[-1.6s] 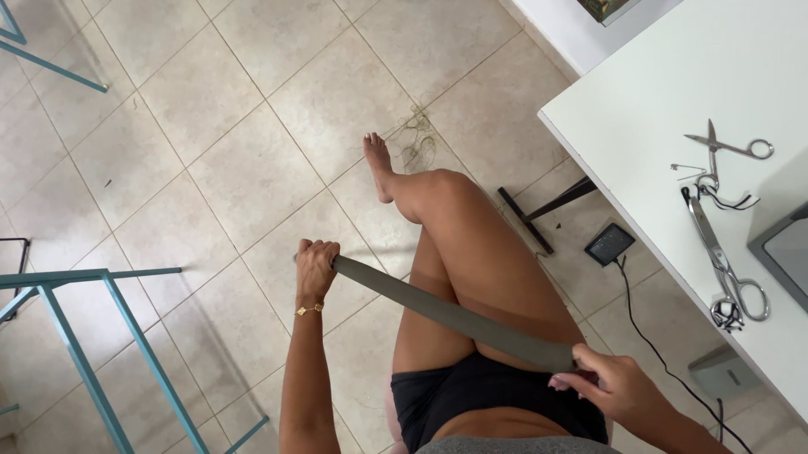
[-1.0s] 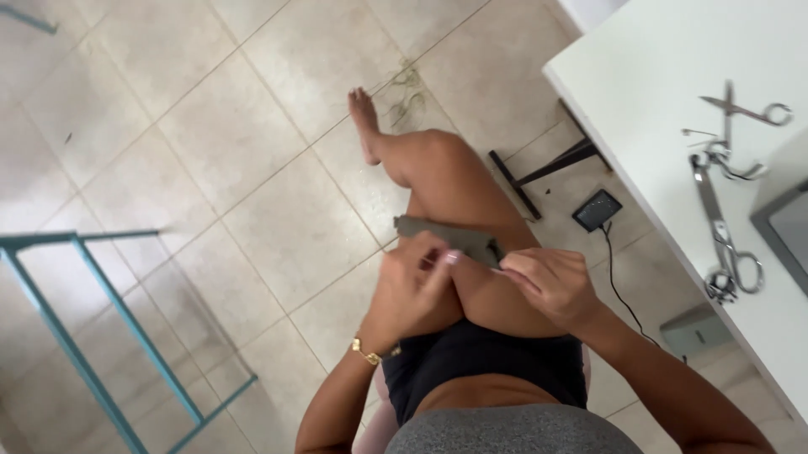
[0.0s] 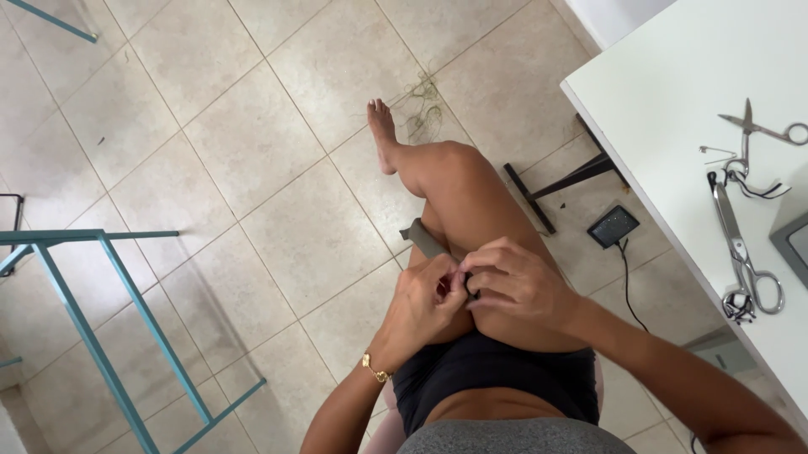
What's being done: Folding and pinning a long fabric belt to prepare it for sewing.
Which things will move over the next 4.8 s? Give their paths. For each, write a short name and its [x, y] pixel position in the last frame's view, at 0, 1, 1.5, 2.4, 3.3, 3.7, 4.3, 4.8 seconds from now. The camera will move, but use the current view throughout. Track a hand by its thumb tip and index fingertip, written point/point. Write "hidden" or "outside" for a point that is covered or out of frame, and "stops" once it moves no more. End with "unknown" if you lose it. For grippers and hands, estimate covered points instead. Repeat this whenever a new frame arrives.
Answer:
long olive-green fabric belt: [428, 242] [418, 259] [414, 267] [404, 250] [406, 252] [404, 246] [429, 257] [431, 275]
left hand: [461, 276]/[457, 285] [485, 293]/[475, 296] [421, 283]/[412, 296] [417, 276]/[408, 288] [410, 270]/[411, 281] [420, 272]/[412, 286] [422, 259]/[428, 274] [379, 254]/[382, 261]
right hand: [469, 300]/[474, 290] [452, 290]/[440, 279] [440, 275]/[435, 280] [427, 274]/[416, 270] [429, 280]/[418, 271] [427, 275]/[418, 267] [438, 261]/[447, 266] [494, 303]/[509, 291]

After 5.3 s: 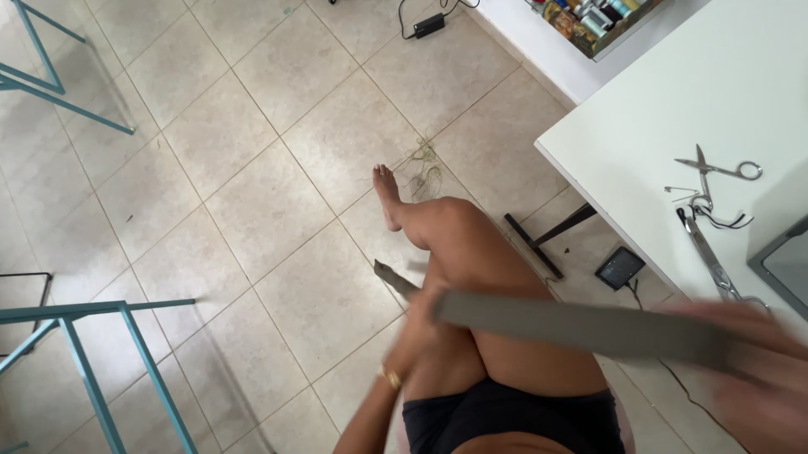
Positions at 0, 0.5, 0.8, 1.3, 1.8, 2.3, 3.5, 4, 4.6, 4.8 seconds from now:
long olive-green fabric belt: [530, 318] [537, 384] [509, 376] [512, 373] [518, 374] [491, 333] [435, 318] [474, 384] [470, 329] [469, 306]
left hand: [446, 318]/[461, 298] [513, 308]/[516, 299] [487, 302]/[474, 298] [486, 299]/[485, 287] [483, 296]/[476, 289] [451, 424]/[459, 440] [445, 413]/[461, 399] [471, 357]/[489, 341] [461, 320]/[454, 327] [463, 301]/[456, 309]
right hand: [639, 339]/[613, 318] [579, 302]/[575, 294] [495, 305]/[486, 302] [497, 296]/[500, 286] [498, 294]/[496, 283] [529, 408]/[550, 434] [475, 403]/[484, 399] [490, 352]/[501, 376] [489, 335]/[497, 306] [487, 317]/[494, 310]

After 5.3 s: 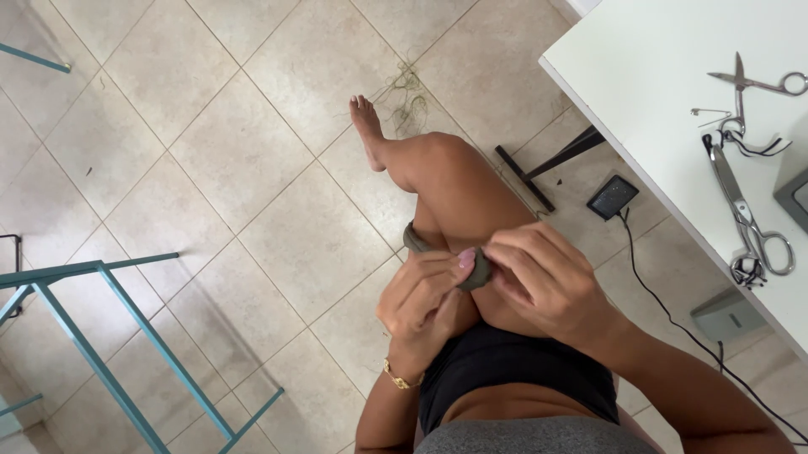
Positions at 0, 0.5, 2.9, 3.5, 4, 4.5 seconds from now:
long olive-green fabric belt: [475, 271] [467, 261] [435, 326] [424, 322] [476, 335] [479, 282]
left hand: [461, 270]/[465, 268] [455, 259]/[461, 253] outside [527, 437]/[502, 453] [502, 438]/[534, 430] [482, 282]/[478, 272]
right hand: [491, 251]/[484, 245] [489, 255]/[492, 251] [496, 324]/[486, 335] outside [574, 407]/outside [499, 283]/[501, 264]

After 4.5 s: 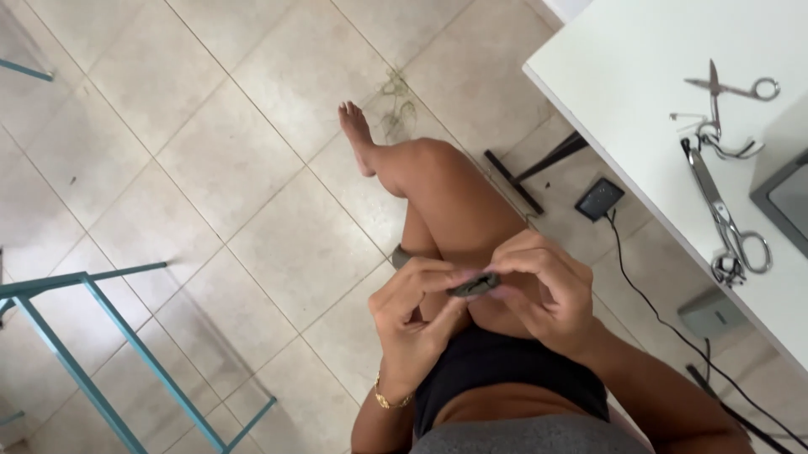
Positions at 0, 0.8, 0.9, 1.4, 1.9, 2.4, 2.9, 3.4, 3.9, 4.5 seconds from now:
long olive-green fabric belt: [470, 285] [407, 258] [406, 259] [397, 257] [465, 261] [469, 256] [464, 256] [463, 254] [473, 283] [495, 251]
left hand: [473, 285]/[469, 275] [475, 273]/[470, 261] [461, 270]/[462, 266] [453, 244]/[450, 248] [454, 253]/[462, 258] [470, 256]/[467, 255] [456, 248]/[456, 249] [447, 249]/[448, 251] [472, 278]/[472, 274] [469, 271]/[466, 271]
right hand: [490, 286]/[491, 267] [488, 255]/[482, 258] [483, 259]/[475, 259] [462, 253]/[462, 241] [493, 263]/[475, 265] [485, 247]/[479, 242] [493, 251]/[493, 240] [489, 249]/[494, 241] [482, 282]/[489, 282] [498, 247]/[473, 252]

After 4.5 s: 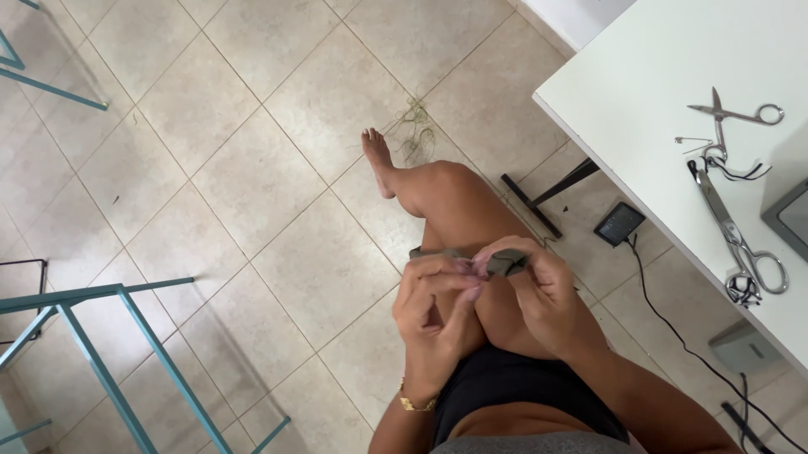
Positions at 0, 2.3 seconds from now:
long olive-green fabric belt: [502, 262] [464, 316]
left hand: [478, 281]/[475, 281] [506, 431]/[520, 436]
right hand: [506, 259]/[483, 264] [515, 399]/[483, 363]

